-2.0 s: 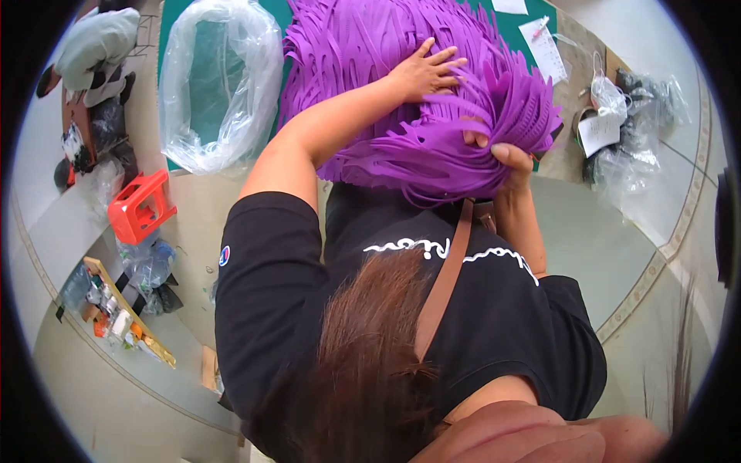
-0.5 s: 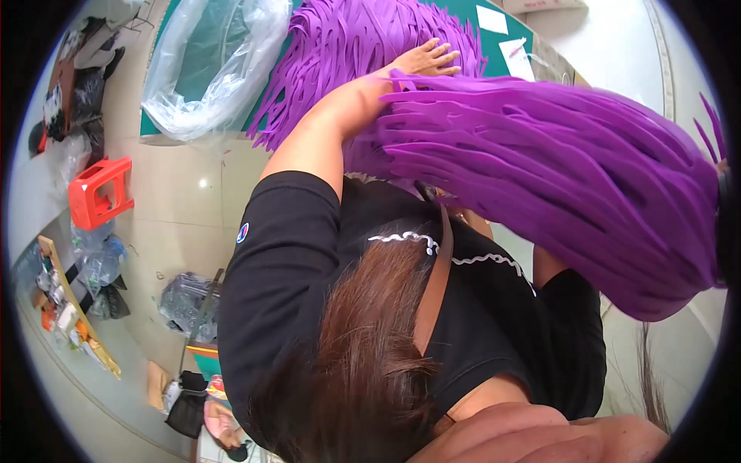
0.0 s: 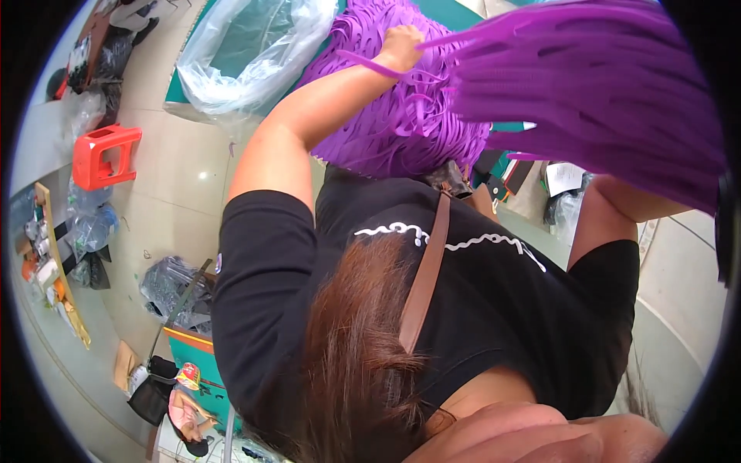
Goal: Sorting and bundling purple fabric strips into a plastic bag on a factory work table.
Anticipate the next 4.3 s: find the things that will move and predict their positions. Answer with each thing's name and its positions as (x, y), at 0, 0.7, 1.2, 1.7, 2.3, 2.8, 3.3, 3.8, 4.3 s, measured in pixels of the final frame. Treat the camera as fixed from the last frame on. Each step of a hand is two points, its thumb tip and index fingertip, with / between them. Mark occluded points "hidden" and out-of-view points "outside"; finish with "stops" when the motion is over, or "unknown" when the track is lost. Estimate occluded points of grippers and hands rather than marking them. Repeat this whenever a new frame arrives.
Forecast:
bundle of purple strips: (602, 93) outside (275, 14) (254, 11) outside (258, 26) (266, 44) (262, 27) (287, 21)
clear plastic bag: (252, 52) (252, 52) (252, 52) (252, 52) (252, 52) (252, 52) (252, 52) (273, 43) (290, 41)
left hand: (418, 47)/(416, 45) outside (244, 33)/(300, 6) (209, 30)/(247, 16) (245, 9)/(277, 3) (198, 62)/(226, 60) (217, 70)/(238, 68) (193, 91)/(217, 101) (258, 64)/(248, 62)
right hand: (653, 157)/(638, 128) outside unknown

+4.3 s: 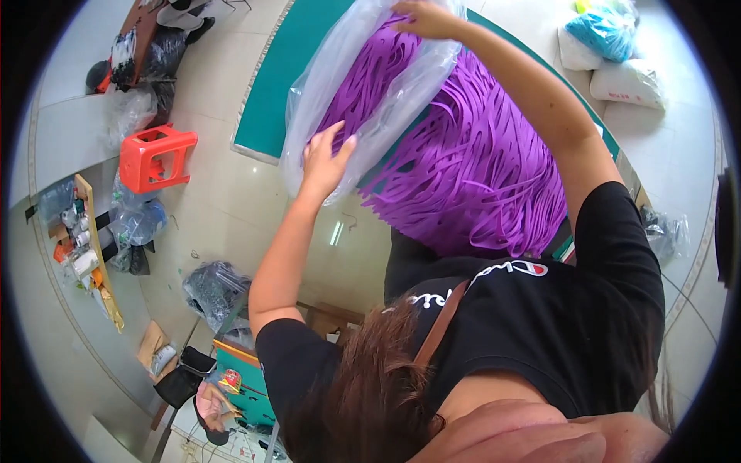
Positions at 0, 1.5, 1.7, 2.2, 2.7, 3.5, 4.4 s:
bundle of purple strips: (370, 79) (346, 78) stops
clear plastic bag: (368, 93) (342, 80) stops
left hand: (349, 147)/(330, 131) (469, 248)/(474, 236) (465, 239)/(467, 233) (439, 131)/(420, 134) (478, 119)/(430, 87) (496, 147)/(439, 113) (478, 132)/(435, 111)
right hand: (389, 29)/(384, 16) (497, 266)/(494, 261) (510, 251)/(507, 245) (553, 191)/(551, 185) (508, 146)/(529, 138) (522, 173)/(532, 168) (533, 164)/(534, 158)

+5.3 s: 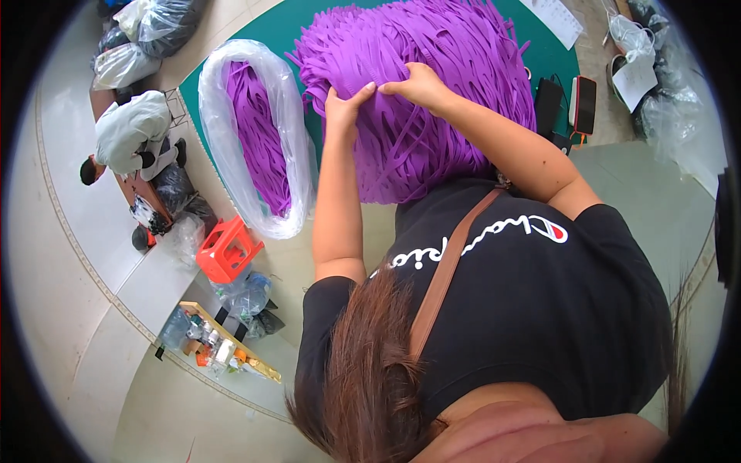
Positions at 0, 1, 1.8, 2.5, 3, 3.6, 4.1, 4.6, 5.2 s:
bundle of purple strips: (376, 125) (372, 127) (370, 127) (373, 119) (376, 117) (368, 125) (371, 128) (371, 194) (376, 294)
left hand: (371, 82)/(359, 76) (350, 91)/(349, 81) (347, 84)/(351, 73) (341, 98)/(352, 83) (345, 91)/(361, 72) (348, 107)/(351, 94) (352, 136)/(345, 112) (359, 231)/(341, 211) (353, 357)/(342, 355)
right hand: (380, 87)/(396, 73) (355, 103)/(361, 80) (351, 102)/(355, 71) (366, 65)/(357, 67) (351, 64)/(352, 63) (374, 70)/(366, 65) (361, 92)/(341, 87) (361, 91)/(345, 84) unknown

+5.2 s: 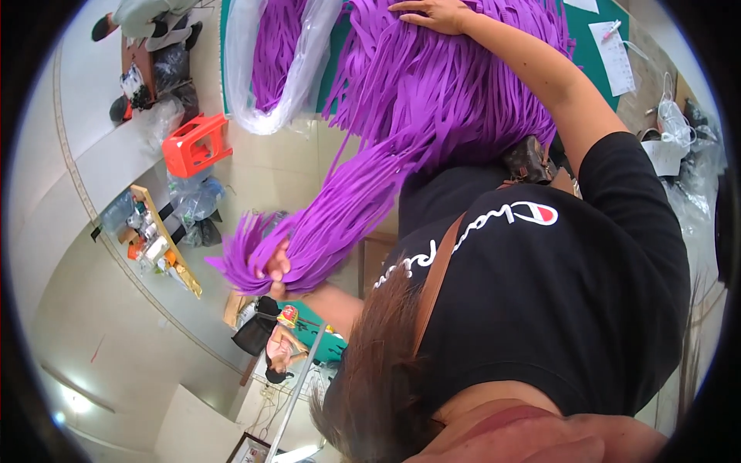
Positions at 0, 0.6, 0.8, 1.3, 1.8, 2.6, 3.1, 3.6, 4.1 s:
bundle of purple strips: (330, 220) (218, 279) (193, 258) (162, 185) (213, 103) (281, 25) (287, 24) (289, 31) (287, 35)
clear plastic bag: (276, 58) (276, 58) (276, 58) (276, 58) (276, 58) (276, 58) (276, 58) (313, 31) (304, 39)
left hand: (279, 281)/(267, 274) (169, 363)/(159, 354) (139, 341)/(128, 330) (79, 302)/(58, 267) (84, 161)/(81, 144) (226, 101)/(220, 91) (266, 69)/(265, 63) (302, 88)/(304, 85) (309, 106)/(301, 109)

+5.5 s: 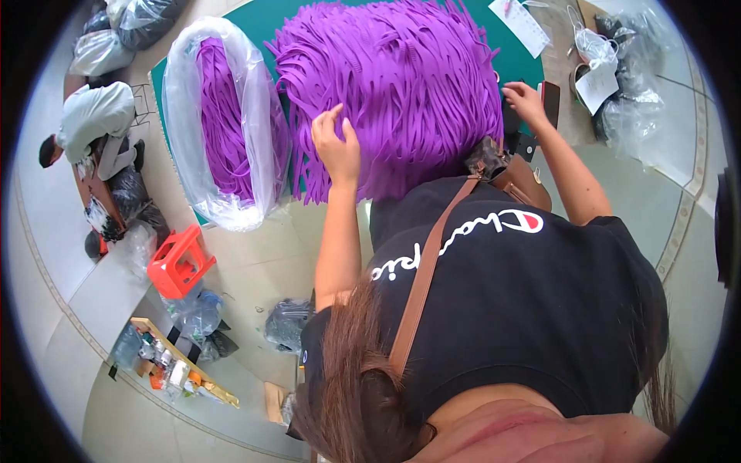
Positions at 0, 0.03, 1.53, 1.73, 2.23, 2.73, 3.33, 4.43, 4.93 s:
left hand: (348, 123)/(341, 109) (354, 116)/(345, 102) (397, 59)/(379, 36) (402, 50)/(409, 37) (445, 57)/(410, 42) (456, 57)/(422, 58) (426, 43)/(409, 46) (429, 73)/(417, 51) (442, 55)/(433, 46)
right hand: (503, 89)/(505, 85) (495, 87)/(502, 80) (419, 31)/(442, 20) (435, 26)/(450, 17) (460, 53)/(462, 58) (458, 51)/(448, 55) (451, 39)/(446, 54) (429, 50)/(447, 53) (466, 50)/(457, 51)

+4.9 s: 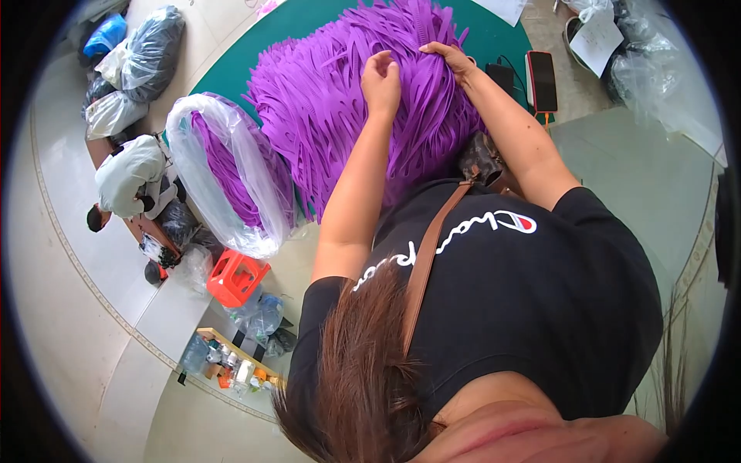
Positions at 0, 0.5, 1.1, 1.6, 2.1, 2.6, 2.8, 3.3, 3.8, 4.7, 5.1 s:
bundle of purple strips: (426, 98) (424, 101) (417, 93) (422, 108) (420, 121) (411, 166) (413, 188) (406, 256) (388, 329) (274, 390) (230, 336)
left hand: (396, 63)/(387, 55) (441, 64)/(421, 50) (390, 50)/(419, 43) (409, 61)/(419, 60) (389, 87)/(399, 83) (405, 185)/(409, 171) (419, 226)/(419, 203) (385, 302)/(385, 279) (369, 397)/(365, 394) (267, 458)/(246, 452) (185, 416)/(166, 403)
right hand: (424, 46)/(417, 49) (395, 34)/(403, 36) (374, 58)/(395, 33) (371, 24)/(388, 17) (403, 63)/(455, 36) (396, 64)/(438, 36) unknown

